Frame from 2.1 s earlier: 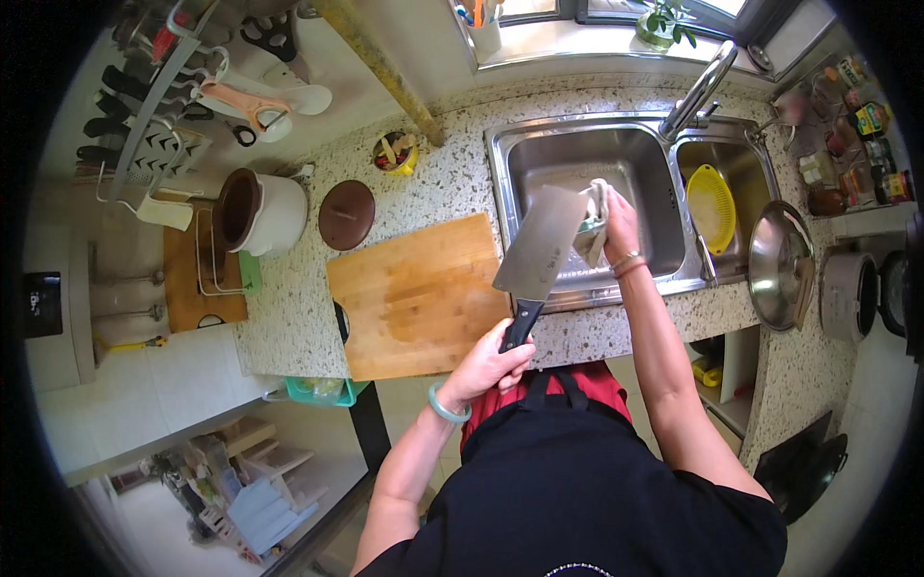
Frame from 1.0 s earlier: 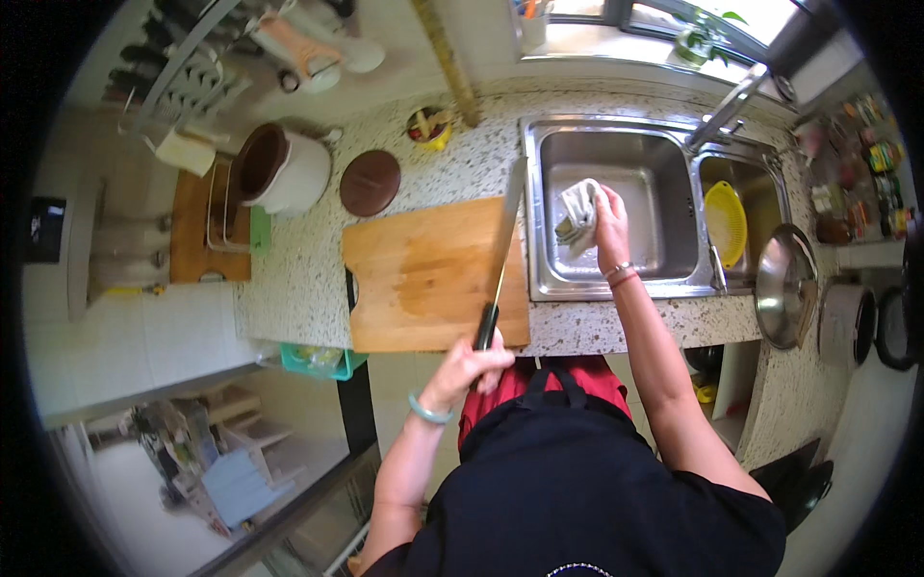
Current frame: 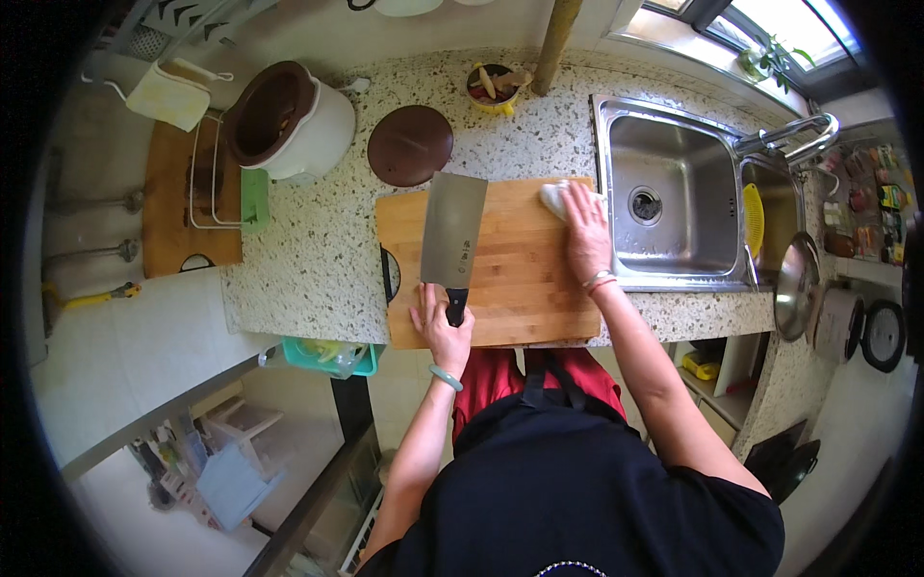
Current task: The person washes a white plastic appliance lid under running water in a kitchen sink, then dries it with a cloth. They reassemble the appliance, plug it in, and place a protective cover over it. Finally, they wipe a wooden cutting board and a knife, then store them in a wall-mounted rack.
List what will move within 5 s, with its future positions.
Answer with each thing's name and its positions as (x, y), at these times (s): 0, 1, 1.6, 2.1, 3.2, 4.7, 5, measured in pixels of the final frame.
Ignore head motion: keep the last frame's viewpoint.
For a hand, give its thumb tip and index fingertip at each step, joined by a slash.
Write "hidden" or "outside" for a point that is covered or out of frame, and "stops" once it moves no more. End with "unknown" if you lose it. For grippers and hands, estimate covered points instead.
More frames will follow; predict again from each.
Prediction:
black-handled steel cleaver: (453, 238) (594, 169) (678, 189) outside hidden hidden hidden
white dishcloth: (564, 201) hidden (642, 300) stops
left hand: (464, 306)/(453, 307) (617, 306)/(605, 277) (585, 226)/(581, 209) (372, 95)/(334, 54) unknown
right hand: (579, 226)/(563, 193) (605, 281)/(604, 257) (746, 217)/(791, 167) outside unknown

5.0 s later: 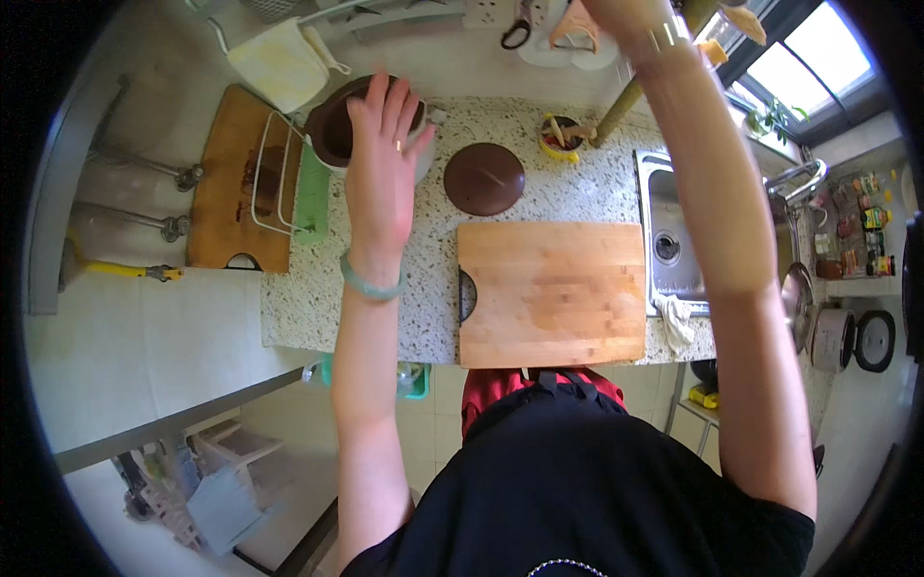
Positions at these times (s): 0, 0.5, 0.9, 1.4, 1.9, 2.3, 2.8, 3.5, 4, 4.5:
light wooden cutting board: (552, 294) (552, 294) (550, 292) (542, 302) (541, 298) (534, 310) (444, 326) (214, 263) (236, 182) (267, 173)
left hand: (342, 113)/(379, 84) (469, 284)/(479, 272) (457, 318)/(440, 312) (458, 340)/(436, 338) (465, 329)/(441, 323) (462, 347)/(441, 341) (406, 410)/(382, 411) (278, 360)/(259, 364) (281, 276)/(265, 277) (292, 258)/(281, 259)
right hand: outside (664, 295)/(648, 283) (648, 294)/(638, 287) (627, 289)/(625, 282) (627, 288)/(625, 281) (625, 278)/(623, 284) (567, 236)/(557, 229) (218, 102)/(227, 105) (256, 66)/(262, 71) (296, 69)/(300, 86)

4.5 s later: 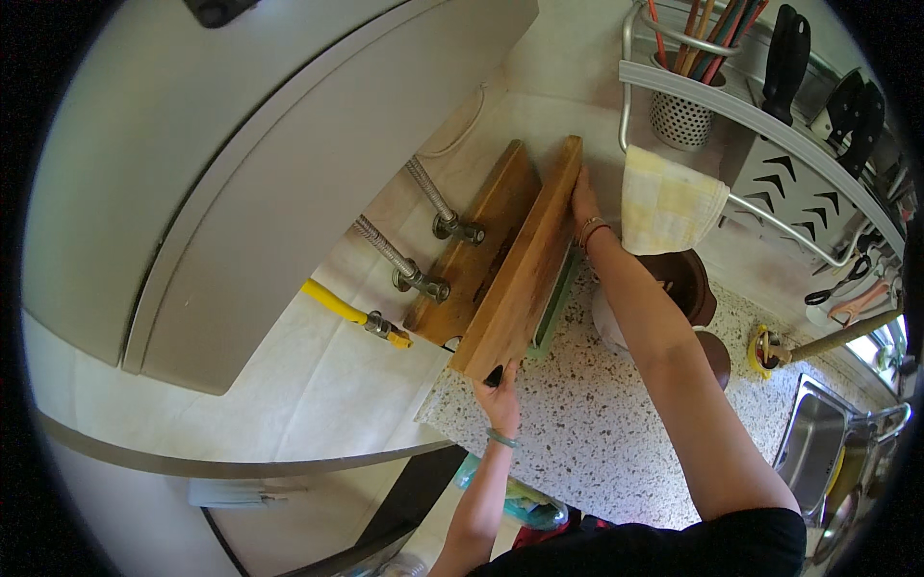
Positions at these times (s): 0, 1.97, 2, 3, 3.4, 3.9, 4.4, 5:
white dishcloth: (765, 524) (765, 524) (765, 524) (765, 524) (765, 524) (767, 530) (759, 486) (738, 472)
light wooden cutting board: (525, 263) (518, 281) stops
white slow cooker with brown inner pot: (657, 299) (648, 312) (649, 314) (636, 334) stops
left hand: (512, 363)/(496, 356) (572, 270)/(582, 268) (572, 272)/(582, 270) (559, 298)/(571, 293) (544, 323)/(545, 312) (753, 498)/(754, 483) (758, 490)/(764, 470) (716, 497)/(733, 475)
right hand: (587, 163)/(570, 176) (750, 326)/(715, 320) (750, 329)/(714, 322) (738, 351)/(700, 341) (742, 367)/(710, 352) (756, 509)/(771, 496) (743, 500)/(752, 490) (723, 493)/(740, 474)

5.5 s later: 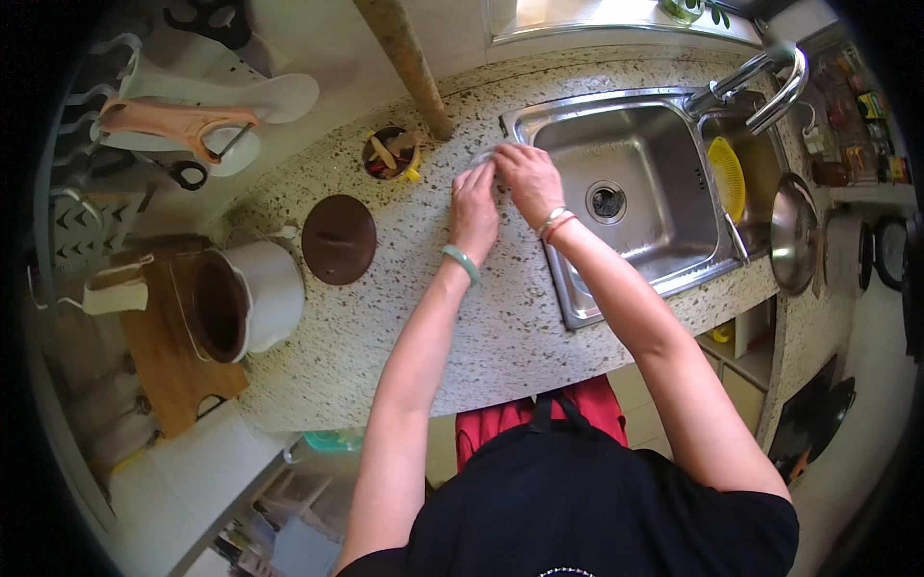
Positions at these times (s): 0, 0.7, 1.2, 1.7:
white dishcloth: (491, 159) (614, 284) (707, 256) (606, 298)
left hand: (488, 185)/(492, 161) (613, 324)/(621, 285) (695, 292)/(715, 262) (599, 311)/(604, 285)
right hand: (503, 174)/(493, 158) (627, 305)/(618, 289) (703, 273)/(705, 263) (599, 307)/(591, 299)

